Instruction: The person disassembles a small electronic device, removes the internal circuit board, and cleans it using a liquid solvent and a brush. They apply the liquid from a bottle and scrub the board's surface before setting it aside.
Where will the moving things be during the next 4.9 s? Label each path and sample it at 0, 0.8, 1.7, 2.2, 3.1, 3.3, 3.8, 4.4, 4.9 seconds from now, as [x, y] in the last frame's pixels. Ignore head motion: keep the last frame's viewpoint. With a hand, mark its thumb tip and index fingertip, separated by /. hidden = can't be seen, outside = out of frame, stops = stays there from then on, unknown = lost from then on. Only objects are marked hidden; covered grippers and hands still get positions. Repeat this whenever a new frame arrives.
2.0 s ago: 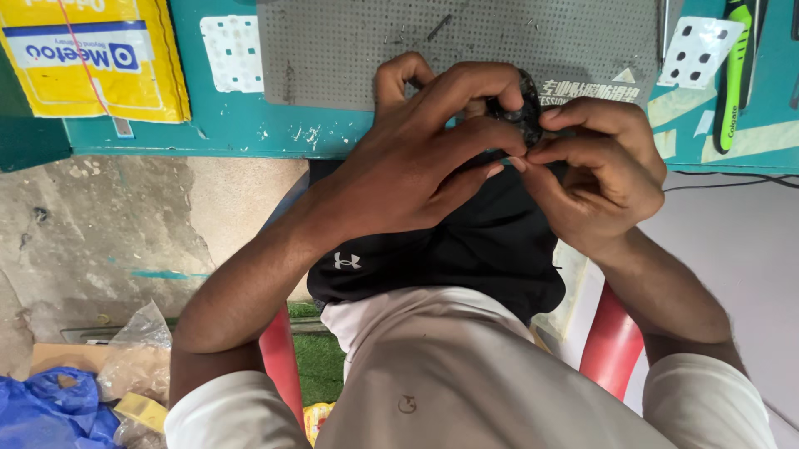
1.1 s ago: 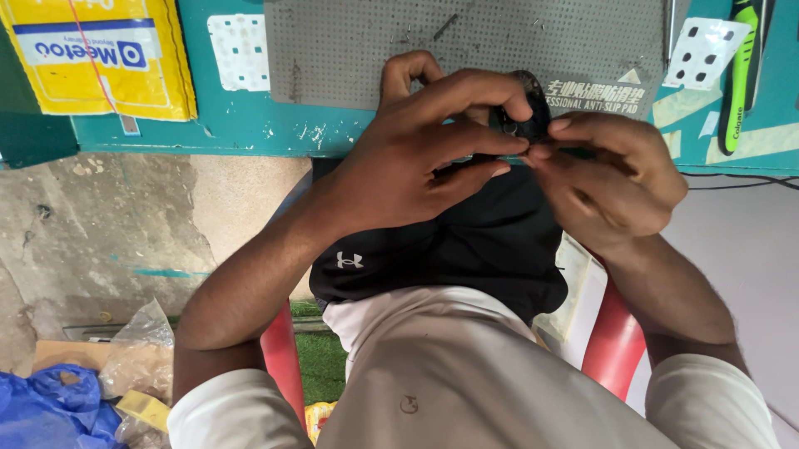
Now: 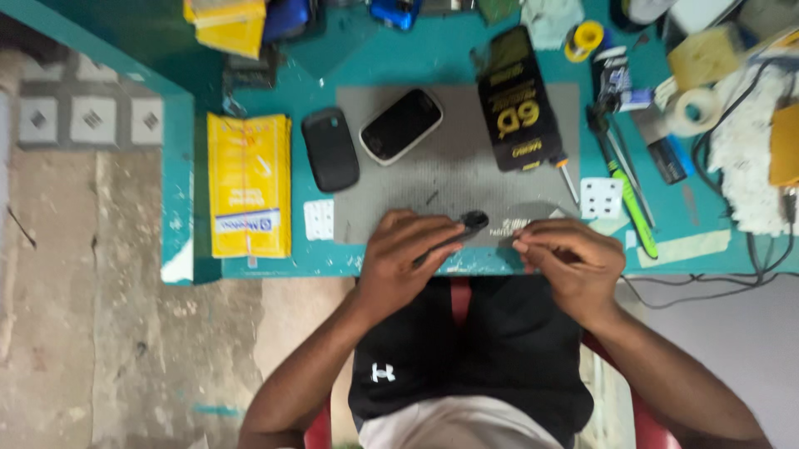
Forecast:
black plastic phone frame: [462, 227] [480, 267] [485, 252] [475, 256] stops
left hand: [459, 252]/[458, 228] [464, 282]/[470, 259] [458, 270]/[471, 244] [453, 274]/[465, 245] [461, 278]/[465, 252] [464, 280]/[466, 255] [467, 284]/[470, 259] stops
right hand: [522, 241]/[524, 235] [497, 263]/[494, 247] [531, 253]/[527, 243] [532, 261]/[533, 255] [502, 264]/[504, 255] [497, 266]/[502, 255] [492, 272]/[498, 260] [507, 261]/[511, 253] [495, 270]/[500, 259]

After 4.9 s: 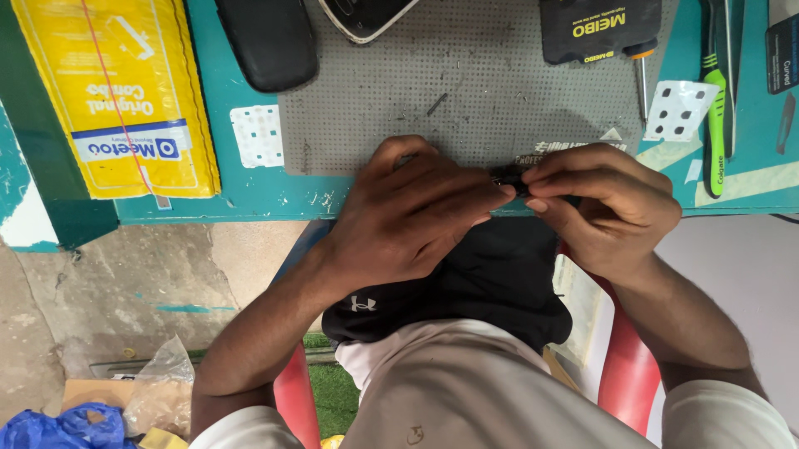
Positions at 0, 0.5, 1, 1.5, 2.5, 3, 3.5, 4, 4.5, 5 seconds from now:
black plastic phone frame: [507, 180] [506, 181] [506, 181] [507, 181] [516, 179] [517, 175] [518, 178] [512, 192] [508, 200] [515, 208]
left hand: [489, 218]/[503, 198] [479, 214]/[506, 198] [480, 217]/[507, 204] [485, 219]/[509, 204] [486, 208]/[497, 192] [477, 202]/[498, 182] [475, 207]/[499, 188] [484, 225]/[513, 213] [482, 227]/[508, 212] [496, 242]/[511, 232]
right hand: [528, 193]/[540, 181] [523, 197]/[536, 184] [524, 200]/[534, 186] [523, 201]/[538, 191] [547, 180]/[559, 176] [546, 170]/[556, 161] [544, 176]/[555, 170] [527, 198]/[541, 187] [526, 219]/[543, 205] [535, 225]/[550, 220]

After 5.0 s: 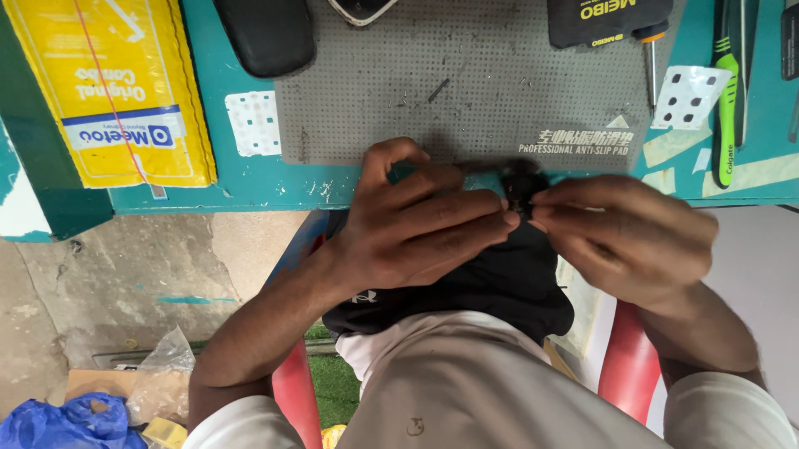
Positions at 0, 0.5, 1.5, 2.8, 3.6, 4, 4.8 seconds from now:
black plastic phone frame: [517, 195] [483, 210] [516, 198] [513, 216] [512, 219] [512, 220] [516, 226]
left hand: [497, 230]/[512, 219] [495, 223]/[511, 159] [501, 231]/[478, 173] [517, 262]/[522, 163] [517, 266]/[524, 165] [517, 267]/[523, 177] [506, 240]/[517, 199]
right hand: [538, 212]/[554, 207] [550, 248]/[546, 227] [537, 164]/[553, 154] [522, 180]/[540, 165] [521, 175]/[538, 166] [522, 184]/[542, 176] [529, 209]/[543, 207]

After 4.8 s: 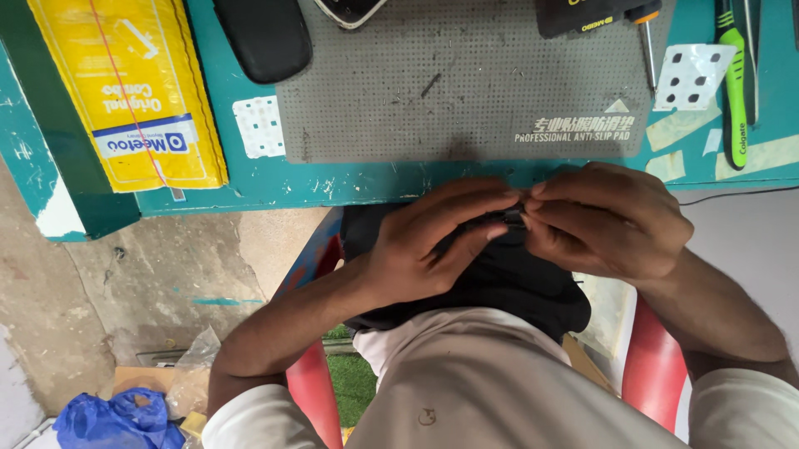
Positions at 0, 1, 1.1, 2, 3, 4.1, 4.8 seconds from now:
black plastic phone frame: [511, 222] [494, 220] [493, 220] [504, 220] [506, 221] [515, 222] [514, 222]
left hand: [503, 236]/[509, 194] [487, 202]/[491, 174] [488, 204]/[495, 174] [493, 211]/[498, 177] [493, 211]/[498, 171] [496, 232]/[501, 224] [500, 232]/[496, 221]
right hand: [524, 204]/[536, 202] [493, 195]/[506, 186] [498, 196]/[508, 187] [504, 185]/[526, 179] [503, 191]/[517, 185] [513, 224]/[529, 222] [509, 232]/[530, 224]

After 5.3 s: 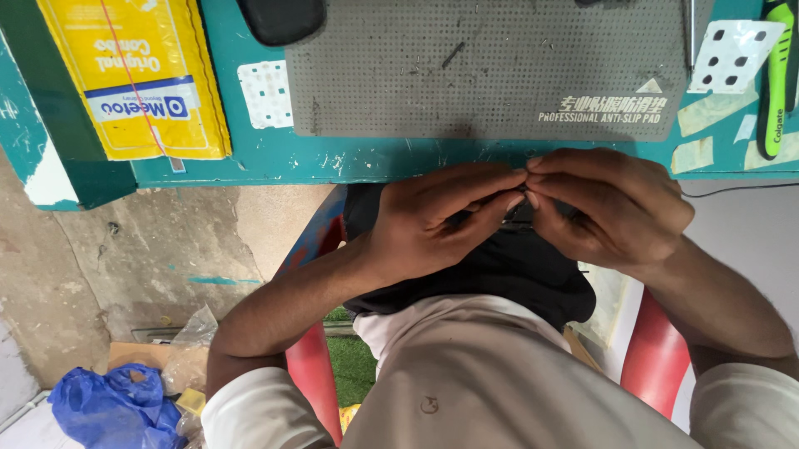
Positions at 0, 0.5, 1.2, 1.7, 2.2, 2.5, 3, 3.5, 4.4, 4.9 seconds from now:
left hand: [513, 206]/[516, 170] [508, 198]/[508, 163] [510, 201]/[510, 172] [511, 200]/[515, 172] [509, 200]/[517, 171] [510, 195]/[515, 168] [503, 189]/[510, 171] [509, 191]/[517, 169] [510, 194]/[521, 151] [511, 195]/[519, 153]
right hand: [528, 178]/[542, 173] [531, 170]/[547, 166] [523, 182]/[532, 172] [526, 181]/[537, 171] [521, 180]/[534, 167] [527, 178]/[530, 167] [523, 183]/[528, 168] [523, 186]/[535, 165] [537, 169]/[547, 149] [539, 168]/[549, 151]

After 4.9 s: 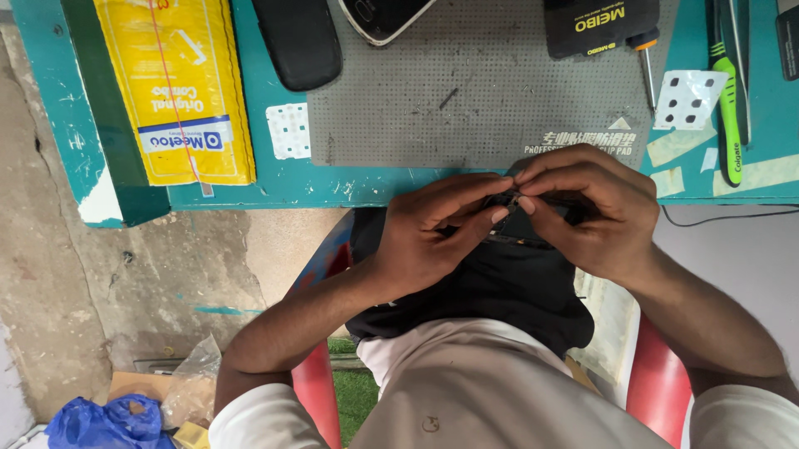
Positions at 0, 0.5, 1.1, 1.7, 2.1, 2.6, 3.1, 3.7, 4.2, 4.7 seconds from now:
black plastic phone frame: [516, 224] [510, 228] [515, 233] [513, 230] [517, 241] [522, 249] [520, 264] [521, 266] [520, 255] [519, 254]
left hand: [499, 217]/[504, 180] [496, 213]/[499, 189] [497, 218]/[499, 197] [498, 221]/[497, 202] [502, 242]/[498, 223] [505, 251]/[503, 240] [498, 280]/[505, 260] [495, 270]/[503, 259] [496, 247]/[505, 246] [508, 250]/[507, 230]
right hand: [522, 194]/[530, 179] [512, 198]/[521, 186] [513, 211]/[519, 193] [518, 210]/[522, 191] [516, 225]/[527, 206] [519, 247]/[535, 225] [515, 266]/[532, 245] [516, 267]/[532, 248] [519, 252]/[539, 236] [516, 237]/[536, 220]

